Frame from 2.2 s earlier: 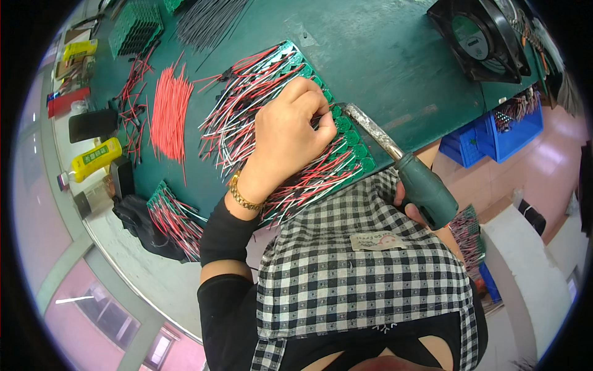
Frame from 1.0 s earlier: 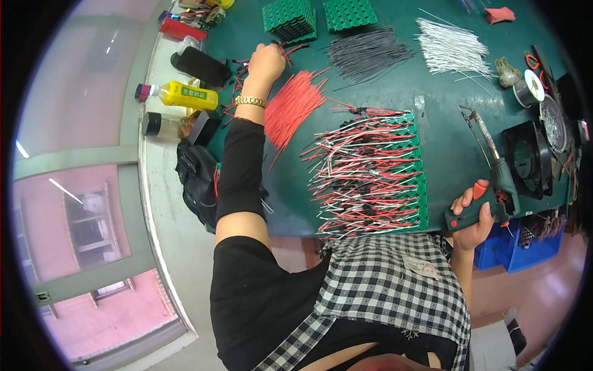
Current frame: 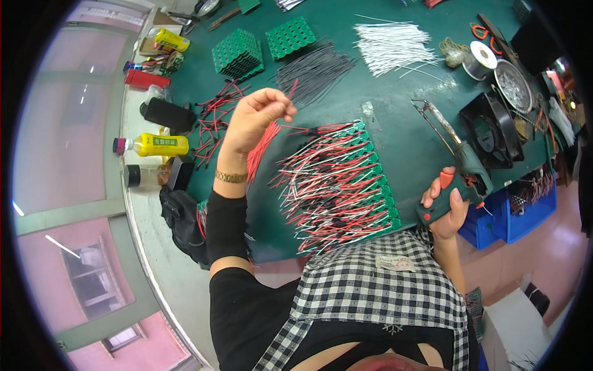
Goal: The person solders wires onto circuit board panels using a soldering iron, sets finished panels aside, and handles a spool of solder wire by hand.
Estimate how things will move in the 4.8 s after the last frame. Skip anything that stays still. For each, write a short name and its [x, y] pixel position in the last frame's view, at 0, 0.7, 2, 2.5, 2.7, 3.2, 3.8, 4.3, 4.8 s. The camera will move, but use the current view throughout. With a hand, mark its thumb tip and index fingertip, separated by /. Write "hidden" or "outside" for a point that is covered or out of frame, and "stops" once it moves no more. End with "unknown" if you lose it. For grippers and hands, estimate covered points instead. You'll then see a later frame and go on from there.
green soldering iron gun: [465, 156] [434, 218] [437, 222] [427, 231] [427, 234] [430, 232] stops
red wire with black connector: [289, 96] [372, 179] [376, 185] [373, 183] [374, 182] [374, 181] [375, 181] [376, 180] hidden
left hand: [281, 107]/[285, 100] [370, 184]/[372, 178] [373, 184]/[372, 182] [371, 184]/[366, 185] [372, 184]/[367, 186] [370, 182]/[367, 184] [373, 183]/[368, 185] [371, 183]/[367, 185] [370, 196]/[371, 192]
right hand: [455, 191]/[446, 169] [422, 246]/[421, 232] [426, 252]/[427, 229] [417, 258]/[416, 245] [417, 253]/[418, 243] [413, 257]/[417, 245] [410, 260]/[419, 240] [414, 250]/[418, 253] [420, 258]/[421, 248]

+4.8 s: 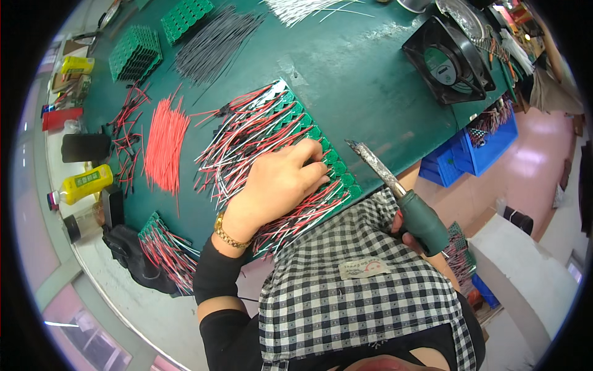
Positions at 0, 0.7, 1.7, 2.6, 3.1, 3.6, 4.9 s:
green soldering iron gun: [408, 198] [403, 200] [405, 202] [409, 202] [421, 184] [411, 180] [399, 189]
red wire with black connector: hidden hidden hidden hidden hidden [148, 93] [311, 190]
left hand: [318, 177]/[318, 172] [317, 157]/[313, 159] [317, 159]/[314, 159] [321, 160]/[318, 163] [266, 134]/[260, 111] [146, 90]/[144, 91] [304, 193]/[305, 190]
right hand: [399, 233]/[397, 219] [396, 237]/[394, 223] [392, 238]/[391, 228] [394, 238]/[392, 227] [409, 228]/[409, 197] [397, 220]/[397, 191] [392, 223]/[386, 216]

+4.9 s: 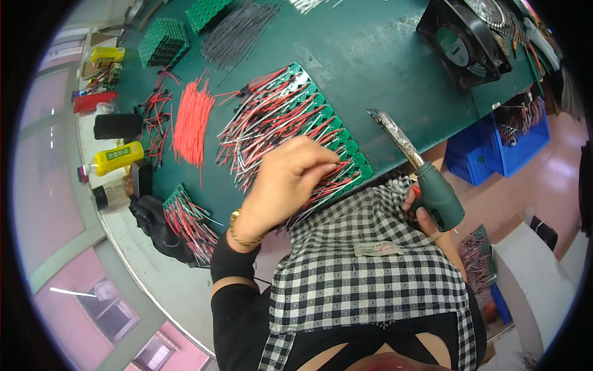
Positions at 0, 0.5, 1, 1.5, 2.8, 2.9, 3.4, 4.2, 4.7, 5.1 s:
green soldering iron gun: [425, 173] [422, 197] [422, 200] [439, 193] [440, 191] [441, 187] [440, 182] [440, 199] [433, 213] [429, 212]
red wire with black connector: [337, 163] [343, 147] [344, 149] [345, 152] [347, 148] [344, 152] hidden hidden hidden hidden
red wire with black connector: hidden hidden hidden hidden hidden hidden [288, 149] [356, 160] stops
left hand: [331, 165]/[331, 163] [339, 153]/[335, 155] [339, 152]/[334, 153] [344, 152]/[340, 151] [344, 151]/[341, 150] [341, 160]/[337, 150] [294, 151]/[287, 147] [351, 163]/[351, 159] [347, 166]/[346, 164] [344, 162]/[346, 162]
right hand: [416, 207]/[411, 199] [422, 212]/[410, 207] [410, 221]/[414, 213] [425, 224]/[422, 207] [423, 223]/[420, 210] [424, 224]/[418, 192] [423, 225]/[422, 185] [421, 226]/[419, 223] [419, 238]/[424, 220] [417, 236]/[421, 218]

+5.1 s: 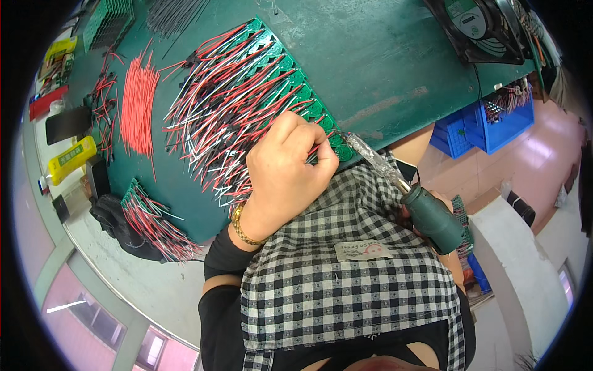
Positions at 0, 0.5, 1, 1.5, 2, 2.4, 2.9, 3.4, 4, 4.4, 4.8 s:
green soldering iron gun: [414, 195] [435, 193] [430, 193] [425, 195] [456, 187] [459, 175] [438, 155] [420, 162] [424, 166] [416, 172] [415, 182]
red wire with black connector: hidden hidden hidden hidden hidden hidden [105, 80] [84, 83] [173, 81] [325, 139] [331, 135]
left hand: [316, 141]/[319, 141] [317, 140]/[318, 140] [326, 133]/[322, 135] [326, 133]/[324, 136] [322, 133]/[320, 134] [120, 74]/[121, 76] [103, 77]/[102, 79] [82, 79]/[82, 81] [197, 107]/[196, 90] [324, 142]/[322, 145] [326, 137]/[324, 142]
right hand: [401, 221]/[405, 201] [417, 229]/[412, 215] [412, 232]/[408, 213] [404, 212]/[413, 200] [436, 196]/[418, 202] [433, 216]/[438, 178] [421, 187]/[423, 167] [405, 204]/[407, 176] [410, 206]/[403, 177] [409, 204]/[403, 183] [403, 216]/[398, 208]

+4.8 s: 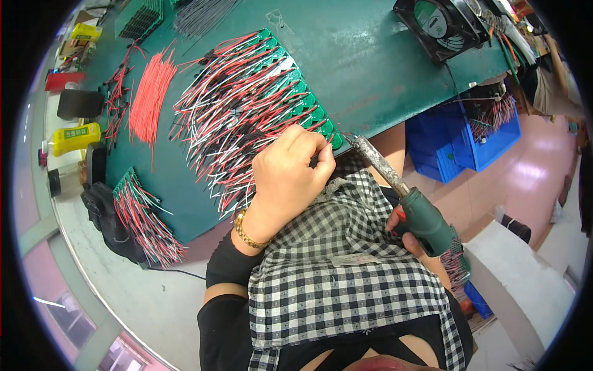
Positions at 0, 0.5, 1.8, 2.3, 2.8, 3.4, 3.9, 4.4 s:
green soldering iron gun: [410, 198] [403, 196] [415, 196] [403, 200] [413, 200] [446, 176] [448, 154] [452, 139]
circuit board panel with wires: [241, 74] [241, 74] [241, 74] [241, 74] [241, 74] [241, 74] [225, 79] [137, 165]
right hand: [399, 231]/[394, 226] [390, 225]/[395, 207] [399, 229]/[398, 219] [398, 226]/[397, 216] [397, 227]/[400, 210] [427, 216]/[424, 182] [429, 200]/[430, 162] [428, 188]/[429, 148]

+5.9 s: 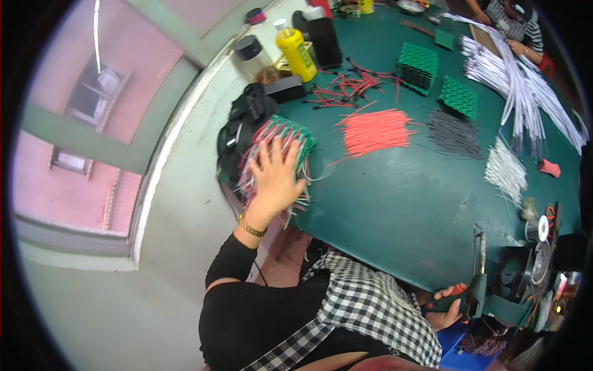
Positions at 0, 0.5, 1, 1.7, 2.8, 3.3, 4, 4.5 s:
green soldering iron gun: [479, 281] [496, 280] [495, 285] hidden hidden [492, 290] [475, 356] [492, 337]
circuit board panel with wires: [282, 153] [273, 170] stops
bare green circuit board panel: [458, 96] [458, 96] [453, 102] [457, 81] [449, 180] [444, 184] [434, 198] [434, 198]
bare green circuit board panel: hidden hidden [454, 105] [458, 85] [432, 226] [425, 241] stops
left hand: [303, 182]/[292, 145] [322, 147]/[321, 102] [447, 118]/[468, 92] [454, 101]/[466, 68] [416, 250]/[440, 220] [448, 213]/[465, 174] [439, 221]/[458, 191] [438, 218]/[458, 193]
right hand: [460, 300]/[463, 284] [479, 295]/[480, 279] [477, 299]/[479, 283] unknown

